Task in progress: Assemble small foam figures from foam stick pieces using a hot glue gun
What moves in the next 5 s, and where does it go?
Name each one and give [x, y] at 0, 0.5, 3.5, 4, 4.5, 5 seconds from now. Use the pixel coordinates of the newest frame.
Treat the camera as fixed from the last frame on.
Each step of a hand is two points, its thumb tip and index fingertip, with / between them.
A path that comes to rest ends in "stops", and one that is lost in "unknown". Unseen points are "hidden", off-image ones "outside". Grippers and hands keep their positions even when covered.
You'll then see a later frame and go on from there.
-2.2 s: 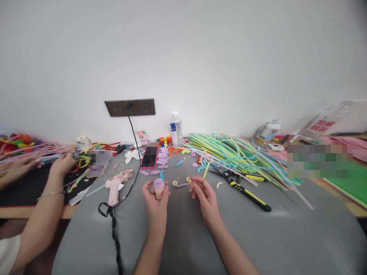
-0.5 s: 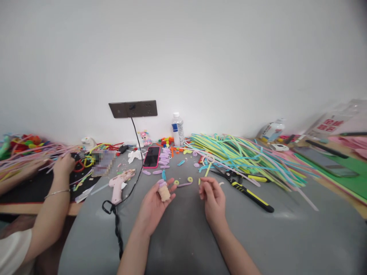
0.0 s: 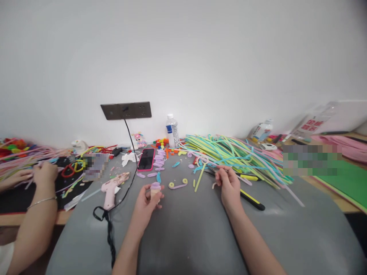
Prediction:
small beige figure with purple top: [155, 191] [153, 180] [167, 178] stops
pink hot glue gun: [112, 187] [112, 187] [111, 188] [88, 181] [143, 193] [174, 200]
left hand: [163, 192]/[158, 187] [165, 178]/[156, 174] [119, 191]/[112, 195] [100, 190]/[100, 197] [146, 208]/[155, 211] [178, 230]/[179, 225]
right hand: [219, 168]/[216, 168] [215, 169]/[213, 169] [186, 210]/[176, 209] [189, 210]/[180, 209] [189, 209]/[175, 202] [176, 208]/[162, 203]

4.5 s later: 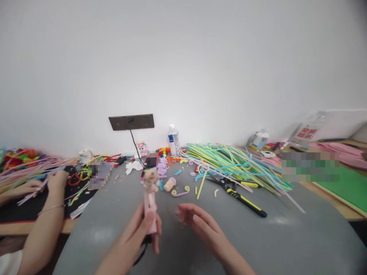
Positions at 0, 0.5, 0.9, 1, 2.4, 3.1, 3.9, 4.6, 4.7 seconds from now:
pink hot glue gun: [150, 195] [179, 202] [244, 195] [252, 197] [188, 184] [189, 184] [189, 185] [191, 184] [195, 182]
left hand: [153, 209]/[159, 215] [182, 233]/[182, 231] [169, 236]/[169, 256] [167, 234]/[166, 255] [168, 191]/[167, 187] stops
right hand: [192, 214]/[178, 207] [179, 211]/[166, 209] [234, 193]/[231, 201] [243, 190]/[242, 202] [185, 186]/[186, 198] [186, 187]/[190, 200] [186, 186]/[188, 199] [188, 187]/[192, 201] [192, 185]/[193, 199]

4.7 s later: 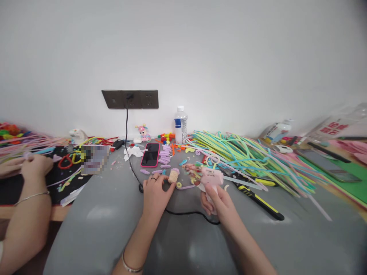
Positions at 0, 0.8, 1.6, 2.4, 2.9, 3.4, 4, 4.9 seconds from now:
pink hot glue gun: [209, 178] [103, 186] [105, 193] stops
left hand: [171, 182]/[169, 181] [156, 211]/[152, 199] unknown
right hand: [205, 182]/[203, 196] [113, 195]/[114, 183] [161, 156]/[162, 162] [168, 152]/[169, 148] [185, 160]/[187, 159] [179, 171]/[179, 170] [177, 174]/[175, 173] [175, 172]/[179, 173]

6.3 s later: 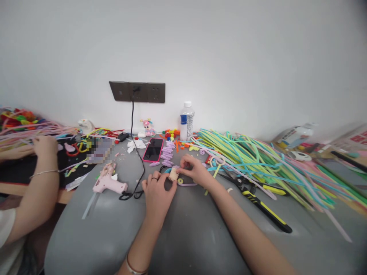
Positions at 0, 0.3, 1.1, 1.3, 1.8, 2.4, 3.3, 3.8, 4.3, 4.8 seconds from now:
right hand: [176, 166]/[183, 168] [177, 148]/[176, 149] [178, 148]/[179, 144] unknown

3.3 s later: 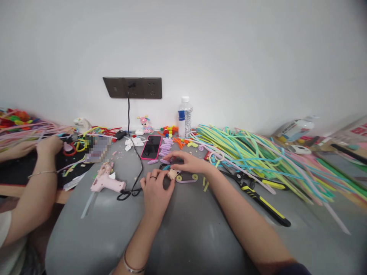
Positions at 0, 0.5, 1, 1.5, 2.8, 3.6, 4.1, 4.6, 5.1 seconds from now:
small beige figure with purple top: [173, 173] [173, 173] [173, 173] [173, 173] [173, 173] [177, 141] [180, 141] [194, 133] [200, 130]
tiny black craft eye: [177, 173] [177, 173] [177, 173] [177, 173] [177, 173] [180, 142] [183, 142] [197, 134] hidden
tiny black craft eye: hidden hidden hidden hidden hidden [175, 142] [178, 141] [191, 133] [195, 129]
right hand: [170, 167]/[163, 161] [172, 168]/[162, 158] [171, 166]/[163, 155] [172, 168]/[163, 156] [172, 167]/[164, 153] [185, 146]/[176, 143] [182, 144]/[179, 141] [195, 135]/[191, 135] [203, 131]/[199, 133]

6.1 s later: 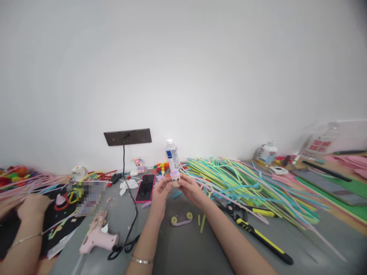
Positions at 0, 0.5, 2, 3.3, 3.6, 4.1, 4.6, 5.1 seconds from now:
left hand: [172, 181]/[172, 179] [174, 182]/[172, 181] [173, 185]/[172, 184] [173, 184]/[172, 180] [176, 187]/[172, 183] [175, 185]/[172, 185] [171, 183]/[166, 185] [170, 187]/[164, 185]

